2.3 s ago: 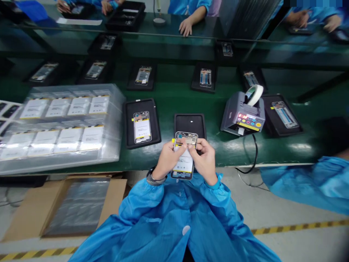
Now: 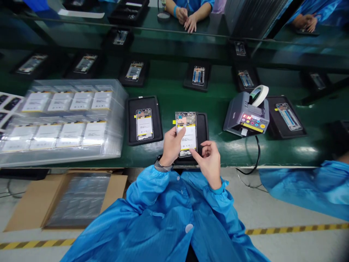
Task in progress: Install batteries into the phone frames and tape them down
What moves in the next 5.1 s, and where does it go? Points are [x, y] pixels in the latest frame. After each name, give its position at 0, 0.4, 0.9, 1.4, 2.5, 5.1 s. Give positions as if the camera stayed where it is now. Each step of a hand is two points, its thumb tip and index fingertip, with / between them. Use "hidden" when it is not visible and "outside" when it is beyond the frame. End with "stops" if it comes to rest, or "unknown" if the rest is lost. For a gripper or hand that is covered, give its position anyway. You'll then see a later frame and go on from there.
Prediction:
phone frame with white battery: [186, 134] [190, 135] [196, 138] [195, 127] [178, 79] [140, 62]
black phone tray: [194, 138] [194, 138] [194, 138] [193, 129] [175, 78] [139, 65]
phone frame with blue adhesive strips: [198, 75] [198, 75] [198, 75] [198, 75] [198, 75] [177, 116]
black phone tray: [197, 76] [197, 76] [197, 76] [197, 76] [214, 73] [186, 73]
left hand: [188, 128]/[188, 127] [191, 129]/[191, 128] [187, 155]/[184, 140] [181, 151]/[180, 140] [164, 98]/[161, 97] outside
right hand: [192, 149]/[199, 145] [194, 143]/[195, 145] [200, 139]/[199, 142] [210, 116]/[209, 117] [217, 82]/[222, 83] [187, 124]/[186, 123]

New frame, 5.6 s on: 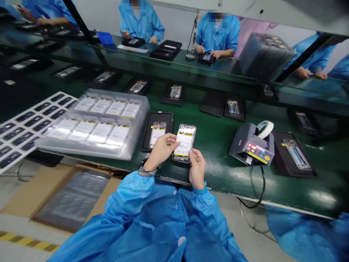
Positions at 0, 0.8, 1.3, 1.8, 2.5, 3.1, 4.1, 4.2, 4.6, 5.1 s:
phone frame with blue adhesive strips: [184, 143] [186, 153] [186, 162] [186, 163] [188, 166] [184, 161] [188, 159] [189, 157] [194, 152] [192, 151]
white battery with yellow edges: [184, 143] [186, 155] [186, 166] [185, 168] [186, 171] [183, 164] [189, 161] [189, 159] [194, 154] [193, 153]
small piece of tape: hidden [248, 158] [248, 158] [248, 158] [248, 158] [248, 158] [250, 160] [249, 159] [201, 165] [199, 164]
left hand: [185, 145]/[178, 141] [188, 150]/[187, 150] [191, 154]/[190, 152] [190, 156]/[189, 153] [193, 158]/[191, 156] [190, 152]/[188, 152] [191, 155]/[189, 149] [192, 153]/[190, 147] [198, 149]/[195, 141] [196, 147]/[193, 140]
right hand: [190, 152]/[190, 150] [192, 152]/[193, 150] [191, 159]/[193, 155] [192, 158]/[191, 157] [193, 158]/[194, 161] [253, 169]/[251, 171] [251, 162]/[253, 165] [250, 164]/[251, 166] [199, 166]/[201, 172] [200, 166]/[202, 171]

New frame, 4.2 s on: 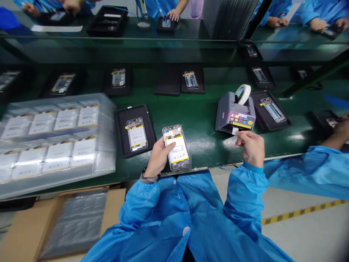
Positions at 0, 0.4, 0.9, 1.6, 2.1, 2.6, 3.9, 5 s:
phone frame with blue adhesive strips: [176, 148] [176, 141] [171, 142] [177, 142] [174, 129] [151, 71] [148, 75] [145, 72]
white battery with yellow edges: [177, 149] [181, 144] [178, 142] [183, 142] [177, 131] hidden hidden hidden
phone frame with blue adhesive strips: [191, 80] [191, 80] [191, 80] [191, 80] [191, 80] [191, 80] [191, 80] [215, 63]
small piece of tape: [235, 131] [189, 155] [186, 154] [186, 154] hidden hidden hidden hidden
black phone tray: [168, 80] [168, 80] [168, 80] [168, 80] [168, 80] [168, 80] [151, 77] [149, 76]
black phone tray: [193, 80] [193, 80] [193, 80] [193, 80] [193, 80] [193, 80] [193, 80] [217, 66]
left hand: [178, 143]/[175, 136] [182, 137]/[178, 129] [180, 136]/[176, 129] [184, 140]/[181, 130] [178, 134]/[174, 127] [153, 63]/[151, 63] [150, 74]/[140, 75] [199, 96]/[204, 95]
right hand: [236, 135]/[238, 136] [188, 154]/[192, 158] [189, 154]/[193, 157] [186, 149]/[189, 150] [182, 134]/[183, 137] [184, 130]/[182, 133] [182, 131]/[180, 135] [187, 128]/[184, 130]

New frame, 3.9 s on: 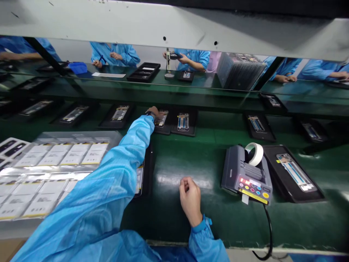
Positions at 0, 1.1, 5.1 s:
phone frame with blue adhesive strips: [161, 118] [116, 124] [116, 124]
phone frame with blue adhesive strips: [183, 122] [208, 128] hidden
clear plastic battery tray: [52, 175] [52, 175] outside
black phone tray: [162, 122] [118, 126] [118, 126]
black phone tray: [184, 123] [209, 129] hidden
left hand: [165, 113]/[156, 114] [207, 139]/[212, 138] outside
right hand: [183, 182]/[181, 185] [189, 179]/[186, 181] unknown

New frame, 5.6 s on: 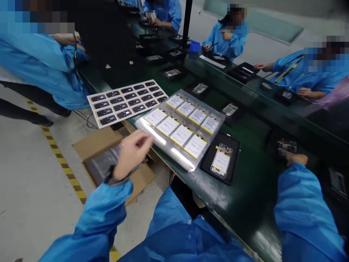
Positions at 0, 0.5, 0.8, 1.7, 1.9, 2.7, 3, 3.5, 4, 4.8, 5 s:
phone frame with blue adhesive strips: hidden [290, 147] [275, 154] [271, 175] [279, 183] [282, 205] [286, 212] [294, 222] [289, 221] [261, 200] [264, 202]
white battery with yellow edges: [195, 146] [195, 146] [197, 145] [275, 176] [277, 183] [277, 208] [281, 216] [288, 227] [284, 224] [260, 203] [263, 204]
left hand: [157, 150]/[151, 145] [195, 141]/[187, 142] [198, 135]/[195, 133] [279, 177]/[265, 171] [277, 182]/[267, 172] [294, 203]/[280, 191] [299, 207]/[284, 197] [306, 218]/[295, 210] [302, 214]/[287, 204] [274, 195]/[260, 186] [278, 198]/[262, 188]

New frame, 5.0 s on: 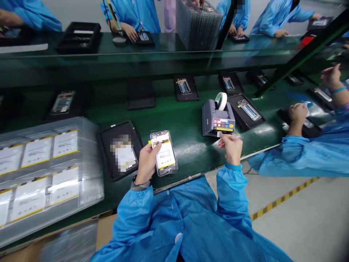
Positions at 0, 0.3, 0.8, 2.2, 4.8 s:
phone frame with blue adhesive strips: [164, 153] [163, 146] [163, 142] [160, 140] hidden
white battery with yellow edges: [165, 154] [164, 148] [164, 144] [162, 144] hidden
small piece of tape: [219, 134] [220, 137] [172, 156] [169, 156] hidden
left hand: [163, 143]/[161, 142] [161, 138]/[159, 137] [159, 134]/[160, 133] [156, 132]/[157, 132] [6, 172]/[1, 177]
right hand: [219, 133]/[220, 137] [218, 137]/[219, 139] [174, 154]/[177, 156] [172, 153]/[180, 150] unknown

